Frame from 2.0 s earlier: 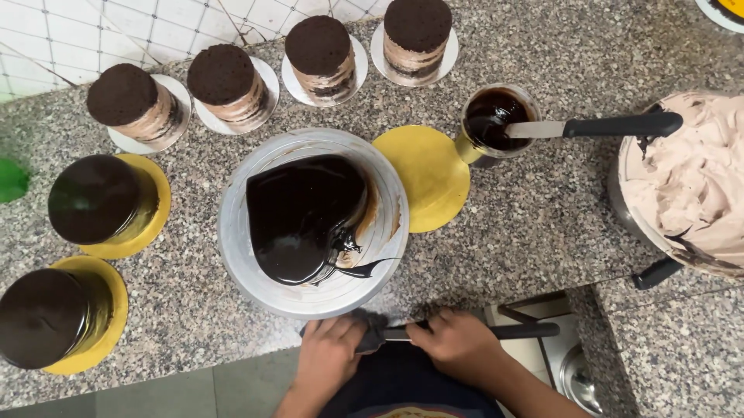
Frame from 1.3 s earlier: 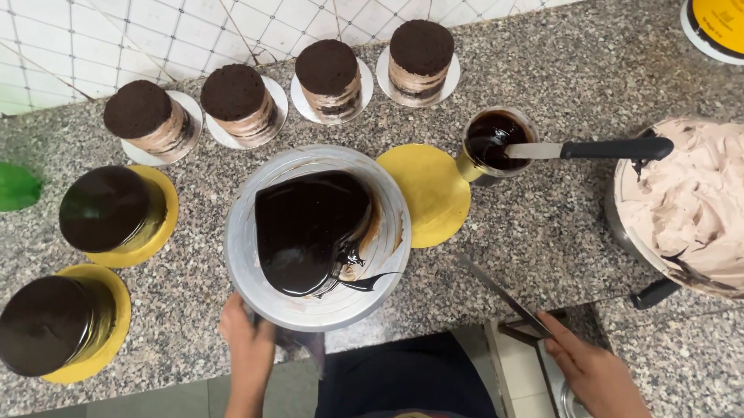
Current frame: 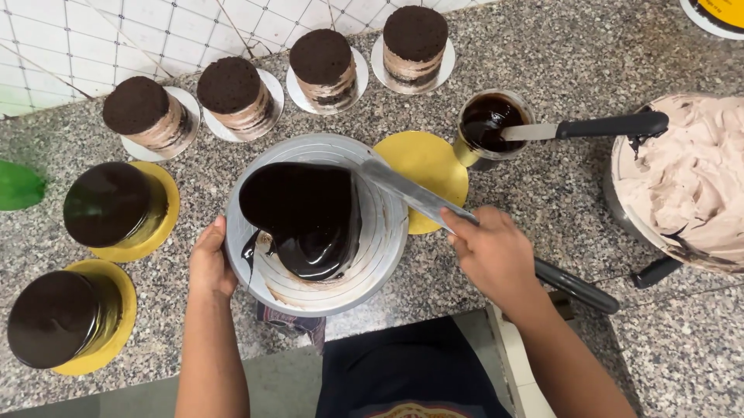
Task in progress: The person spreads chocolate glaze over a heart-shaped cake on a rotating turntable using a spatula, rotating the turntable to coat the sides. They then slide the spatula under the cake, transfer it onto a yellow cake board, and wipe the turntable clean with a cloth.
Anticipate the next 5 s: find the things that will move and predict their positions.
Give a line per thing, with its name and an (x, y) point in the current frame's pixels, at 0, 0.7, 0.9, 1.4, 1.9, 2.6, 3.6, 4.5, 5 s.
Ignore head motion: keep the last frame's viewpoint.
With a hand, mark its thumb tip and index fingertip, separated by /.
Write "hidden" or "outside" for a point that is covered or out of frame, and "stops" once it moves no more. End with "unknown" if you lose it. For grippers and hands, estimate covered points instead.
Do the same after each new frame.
long metal spatula with black handle: (488, 231) (492, 257) (496, 263) (535, 289) (495, 222) (498, 239) (486, 208) (514, 244) (501, 212)
right hand: (451, 236)/(444, 210) (452, 266)/(439, 243) (455, 272)/(441, 250) (495, 308)/(474, 280) (463, 231)/(450, 205) (465, 256)/(445, 232) (457, 218)/(438, 196) (483, 261)/(464, 240) (470, 224)/(455, 200)

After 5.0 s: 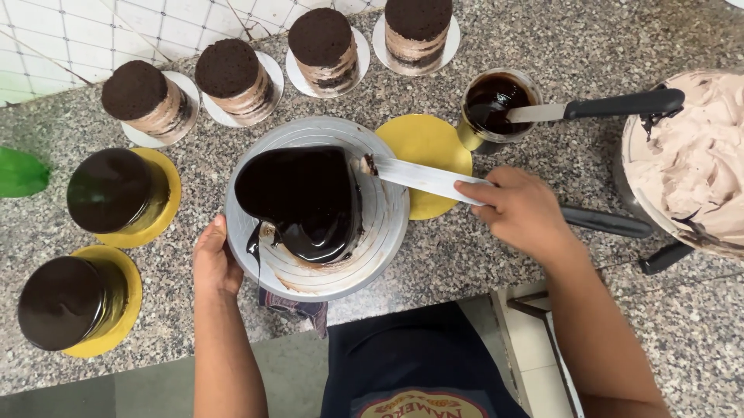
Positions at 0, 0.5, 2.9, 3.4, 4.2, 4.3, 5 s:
long metal spatula with black handle: (507, 199) (504, 213) (722, 317) (540, 355) (442, 312) (442, 312) (452, 314)
round silver cake turntable: (317, 209) (315, 208) (333, 208) stops
heart-shaped chocolate-glazed cake: (301, 200) (300, 197) (318, 195) stops
purple plaid cloth: (294, 310) (294, 310) (294, 310) (251, 287) (359, 314) (360, 315) (372, 314)
left hand: (217, 217)/(235, 213) (217, 217)/(232, 214) (258, 287)/(249, 279) (273, 292)/(241, 259) (352, 342)/(352, 301) (349, 344)/(355, 303) (347, 336)/(362, 304)
right hand: (475, 211)/(460, 186) (474, 229)/(455, 207) (685, 331)/(718, 312) (544, 365)/(552, 329) (407, 323)/(408, 312) (410, 326)/(411, 313) (422, 328)/(425, 317)

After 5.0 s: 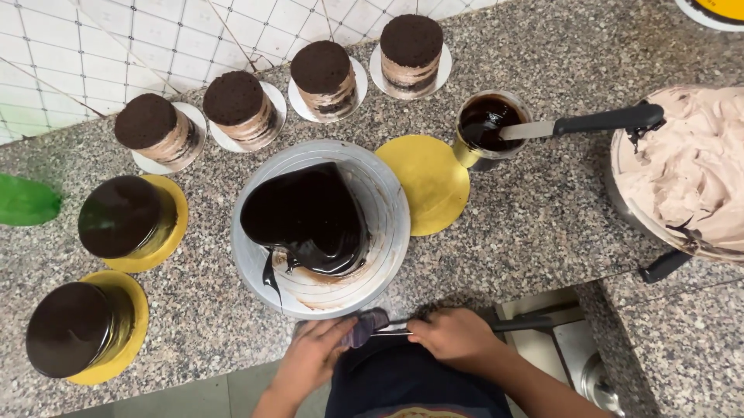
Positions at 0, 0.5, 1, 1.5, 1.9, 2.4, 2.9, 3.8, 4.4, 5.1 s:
long metal spatula with black handle: (442, 329) (539, 285) (478, 209) (479, 215) (494, 233) (512, 254) (514, 259) (502, 262) (484, 264) (477, 276)
purple plaid cloth: (358, 329) (242, 297) stops
left hand: (339, 354)/(353, 321) (230, 297)/(220, 270) (226, 243)/(236, 233) (226, 243)/(237, 235) (226, 245)/(238, 236) (232, 271)/(245, 260) (263, 305)/(273, 297) (287, 317)/(296, 304) (302, 320)/(310, 307) (300, 318)/(309, 304)
right hand: (413, 343)/(415, 332) (515, 292)/(499, 263) (448, 218)/(434, 193) (447, 224)/(425, 203) (464, 247)/(437, 222) (475, 263)/(447, 242) (479, 265)/(451, 243) (470, 272)/(442, 249) (455, 275)/(425, 254) (455, 289)/(432, 274)

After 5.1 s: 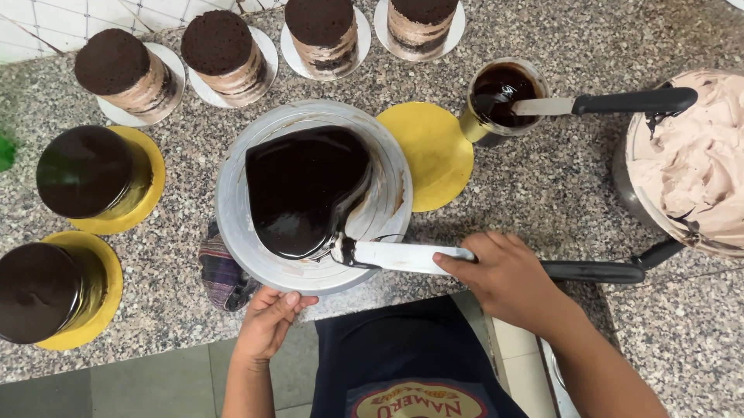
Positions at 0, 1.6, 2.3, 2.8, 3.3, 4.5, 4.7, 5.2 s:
long metal spatula with black handle: (488, 264) outside (692, 358) (556, 356) (449, 321) (537, 317) (534, 283) (528, 243)
purple plaid cloth: (224, 273) hidden hidden (249, 275) (373, 313) (296, 315) (220, 263) (199, 265)
right hand: (463, 275)/(440, 258) outside (672, 370)/(699, 337) (536, 361)/(525, 330) (410, 324)/(395, 312) (506, 328)/(492, 302) (513, 292)/(511, 255) (486, 238)/(483, 211)

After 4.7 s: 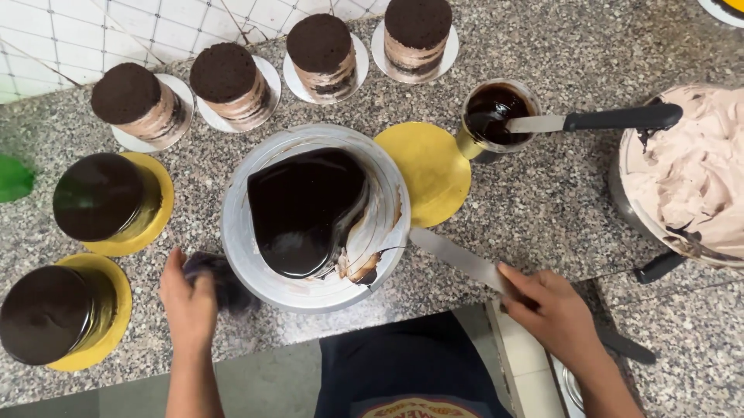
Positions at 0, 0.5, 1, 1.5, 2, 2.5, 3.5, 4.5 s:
long metal spatula with black handle: (529, 293) (517, 253) (523, 278) (534, 318) (658, 333) (583, 368) (485, 261) (491, 276)
round silver cake turntable: (316, 218) (314, 223) (308, 223) (306, 222) (286, 222) (274, 223) (306, 225) (305, 227)
heart-shaped chocolate-glazed cake: (303, 209) (299, 214) (294, 213) (290, 211) (272, 211) (261, 212) (291, 214) (288, 219)
purple plaid cloth: (221, 286) (201, 290) stops
left hand: (209, 277)/(181, 250) (226, 259)/(231, 246) (245, 288)/(254, 280) (248, 292)/(257, 287) unknown
right hand: (509, 303)/(504, 265) (476, 250)/(471, 223) (479, 272)/(462, 248) (483, 316)/(467, 287) (667, 333)/(643, 332) (586, 344)/(568, 350) (443, 258)/(427, 229) (450, 280)/(423, 259)

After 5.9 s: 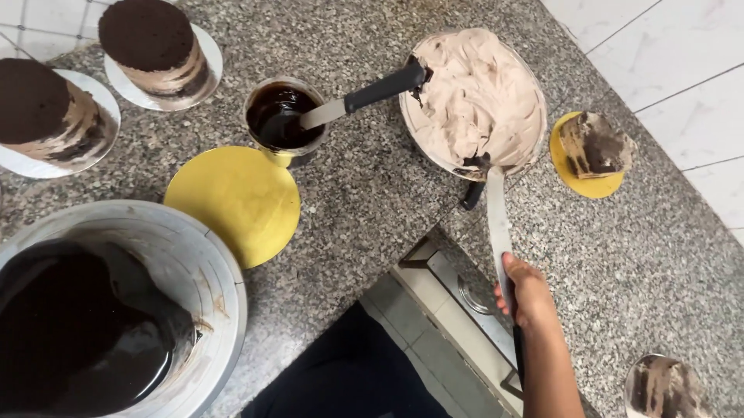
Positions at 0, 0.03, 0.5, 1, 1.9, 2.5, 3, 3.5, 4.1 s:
long metal spatula with black handle: (507, 273) (508, 277) (445, 283) (311, 250) (318, 272) (334, 284) (348, 289) (338, 296) (327, 311)
round silver cake turntable: hidden hidden (148, 299) (124, 323) (121, 321) (115, 328) (111, 332) stops
heart-shaped chocolate-glazed cake: hidden hidden (116, 302) (98, 325) (90, 317) (82, 328) (79, 331) (85, 330) (92, 328)
right hand: (509, 255)/(499, 268) (509, 259)/(499, 272) (430, 279)/(425, 270) (279, 266)/(264, 239) (287, 299)/(257, 279) (302, 314)/(270, 295) (317, 315)/(286, 295) (309, 321)/(279, 301) (302, 339)/(267, 322)

